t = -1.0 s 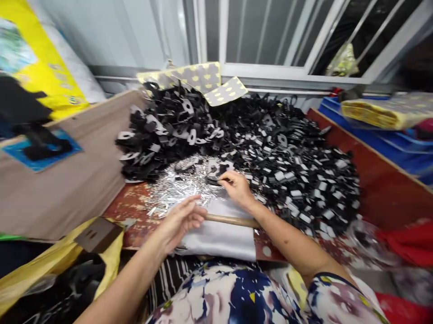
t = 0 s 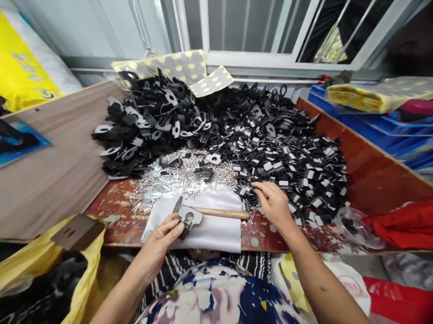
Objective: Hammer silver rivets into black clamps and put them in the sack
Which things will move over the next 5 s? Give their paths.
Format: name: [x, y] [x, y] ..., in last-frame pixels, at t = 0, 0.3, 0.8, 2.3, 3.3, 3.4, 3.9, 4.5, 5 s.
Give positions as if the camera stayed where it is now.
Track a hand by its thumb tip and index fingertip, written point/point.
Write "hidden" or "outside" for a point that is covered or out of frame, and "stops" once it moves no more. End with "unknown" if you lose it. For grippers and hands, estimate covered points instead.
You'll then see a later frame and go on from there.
black clamp plate with round hole: [189, 219] [183, 227] [197, 217] [168, 218] [175, 216] [173, 215] [167, 217] [164, 220] [159, 225]
small black clamp jaw: hidden [225, 202] [212, 200] [173, 221] [173, 225] [171, 225] [162, 227] [160, 229] [166, 229]
left hand: [186, 224]/[187, 227] [176, 231]/[178, 237] [196, 226]/[196, 228] [172, 223]/[173, 230] [174, 219]/[169, 231] [172, 220]/[167, 230] [160, 221]/[159, 229] [154, 222]/[160, 226] [164, 215]/[168, 219]
right hand: [255, 191]/[249, 189] [224, 193]/[220, 194] [216, 201]/[210, 201] [203, 181]/[200, 183] [198, 196]/[203, 199] [197, 195]/[202, 198] [211, 185]/[204, 187] [206, 192]/[201, 196] [169, 218]/[170, 223]

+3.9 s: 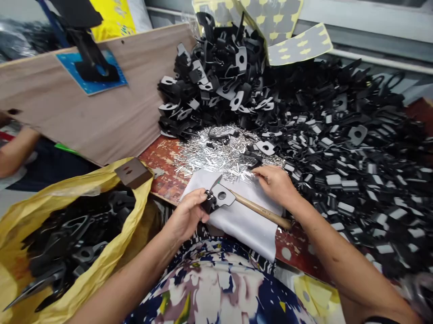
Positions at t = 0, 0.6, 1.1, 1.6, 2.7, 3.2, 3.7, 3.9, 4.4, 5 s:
small wooden-handled hammer: [252, 205] [252, 205] [252, 205] [252, 205] [232, 219] [242, 206] [256, 207] stops
black clamp plate with round hole: [220, 197] [218, 199] [216, 205] [212, 210] [203, 215] [195, 215] [115, 196] hidden hidden hidden
black clamp plate with round hole: [265, 148] [265, 148] [265, 148] [265, 148] [265, 148] [265, 148] [271, 144] [240, 186] [233, 221] [241, 208]
small black clamp jaw: [210, 202] [208, 204] [215, 208] [211, 211] hidden hidden hidden hidden hidden hidden
left hand: [210, 197]/[206, 202] [206, 195]/[207, 200] [215, 192]/[216, 197] [215, 198]/[211, 205] [200, 209]/[209, 215] [181, 209]/[186, 207] [167, 214]/[166, 212] [207, 205]/[210, 197] [226, 215]/[227, 212] [247, 215]/[243, 220]
right hand: [260, 177]/[250, 175] [251, 181]/[244, 183] [221, 198]/[221, 204] [220, 206]/[215, 213] [251, 228]/[240, 210] [245, 209]/[241, 203] [281, 151]/[270, 147] [261, 189]/[247, 189] [313, 168]/[306, 165] [248, 202]/[239, 199]

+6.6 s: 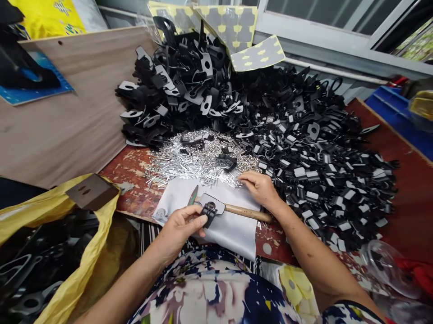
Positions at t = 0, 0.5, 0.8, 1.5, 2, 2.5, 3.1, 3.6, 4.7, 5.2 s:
small wooden-handled hammer: [231, 209] [231, 209] [231, 209] [231, 209] [231, 209] [231, 209] [231, 209] [231, 209] [214, 216] [220, 208]
black clamp plate with round hole: [211, 208] [199, 194] [196, 198] [215, 205] [212, 207] [209, 206] [193, 215] [189, 219] [179, 226] [155, 230]
small black clamp jaw: [209, 212] [202, 204] [198, 208] [215, 220] [205, 215] [197, 213] [194, 219] hidden hidden hidden
silver rivet pin: hidden hidden hidden hidden hidden [226, 201] [193, 210] hidden hidden hidden
left hand: [208, 217]/[208, 220] [202, 207]/[202, 210] [198, 213]/[198, 216] [220, 222]/[214, 229] [209, 213]/[200, 222] [195, 199]/[201, 205] [191, 201]/[196, 206] [193, 206]/[196, 213] [171, 217]/[183, 218] [139, 223]/[147, 217]
right hand: [243, 180]/[237, 181] [248, 178]/[244, 177] [249, 178]/[247, 179] [218, 217]/[223, 223] [243, 191]/[245, 198] [228, 200]/[225, 198] [201, 210]/[197, 217] [199, 216]/[196, 223] [230, 223]/[215, 210] [223, 215]/[216, 206]

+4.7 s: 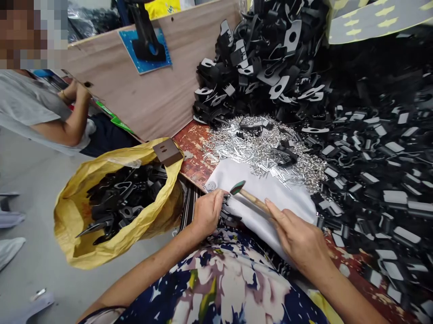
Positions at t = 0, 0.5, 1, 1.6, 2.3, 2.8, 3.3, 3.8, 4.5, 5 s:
small wooden-handled hammer: [262, 206] [266, 201] [270, 211] stops
black clamp plate with round hole: [227, 202] [210, 198] hidden hidden hidden hidden hidden hidden hidden hidden
black clamp plate with round hole: [285, 157] [285, 157] [285, 154] [251, 193] [263, 202] [280, 201] [246, 190] [237, 197] [240, 196] [252, 206]
small black clamp jaw: hidden hidden hidden hidden [349, 185] [285, 198] [246, 197] [234, 200] [242, 205] [254, 210]
left hand: [221, 192]/[229, 197] [200, 187]/[204, 185] [198, 193]/[200, 190] [255, 202]/[248, 199] [267, 208]/[257, 209] [291, 207]/[286, 209] [249, 201]/[246, 204] [237, 201]/[231, 207] [246, 211]/[239, 212] [258, 209]/[249, 216]
right hand: [279, 221]/[269, 201] [269, 209]/[264, 197] [294, 154]/[289, 143] [339, 204]/[322, 187] [356, 190]/[343, 178] [291, 200]/[279, 190] [264, 191]/[250, 185] [293, 171]/[288, 170] [268, 195]/[265, 198] [264, 211]/[259, 207]

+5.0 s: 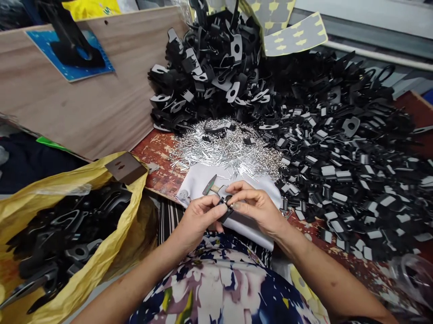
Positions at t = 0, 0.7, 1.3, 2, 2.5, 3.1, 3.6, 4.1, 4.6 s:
small wooden-handled hammer: [214, 188] [214, 188] hidden hidden [241, 203] [238, 203] [234, 199] [244, 211] [244, 211]
black clamp plate with round hole: [224, 205] [222, 200] [216, 195] [208, 194] [191, 214] [199, 207] [194, 210] hidden hidden
black clamp plate with round hole: [216, 131] [216, 131] [216, 131] [216, 131] [216, 131] [216, 131] [216, 131] [217, 130] [204, 194]
small black clamp jaw: [225, 209] [213, 208] [213, 202] hidden hidden hidden hidden hidden hidden
left hand: [228, 206]/[222, 216] [217, 203]/[208, 213] [214, 186]/[215, 195] [212, 189]/[206, 199] [185, 204]/[190, 206] [194, 199]/[204, 203] [185, 201]/[192, 201] unknown
right hand: [233, 207]/[229, 205] [243, 187]/[240, 192] [229, 198]/[215, 192] [207, 204]/[208, 209] [243, 208]/[250, 206] [252, 214]/[239, 198] [242, 206]/[234, 195] [230, 138]/[224, 134] [223, 193]/[214, 190]

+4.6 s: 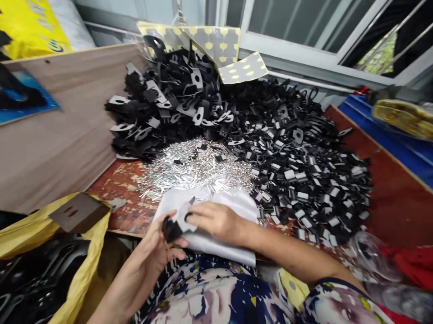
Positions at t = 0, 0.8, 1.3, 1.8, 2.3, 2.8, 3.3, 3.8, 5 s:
black clamp plate with round hole: [179, 223] [202, 239] [216, 227] [206, 230] [182, 236] [197, 230] [188, 226] [174, 219] [172, 221]
small black clamp jaw: hidden [254, 194] [216, 224] [206, 233] [181, 244] [201, 243] [181, 236] [167, 231] [168, 225]
left hand: [165, 230]/[175, 218] [199, 254]/[195, 267] [216, 234]/[218, 239] [208, 239]/[210, 243] [183, 250]/[183, 258] [204, 249]/[197, 263] [185, 232]/[180, 243] [162, 215]/[173, 225] [170, 232]/[175, 226]
right hand: [197, 219]/[187, 217] [256, 197]/[253, 190] [222, 220]/[210, 219] [216, 238]/[202, 230] [210, 210]/[208, 216] [209, 250]/[208, 248] [207, 189]/[208, 194] [205, 205]/[193, 211] [177, 234]/[178, 239]

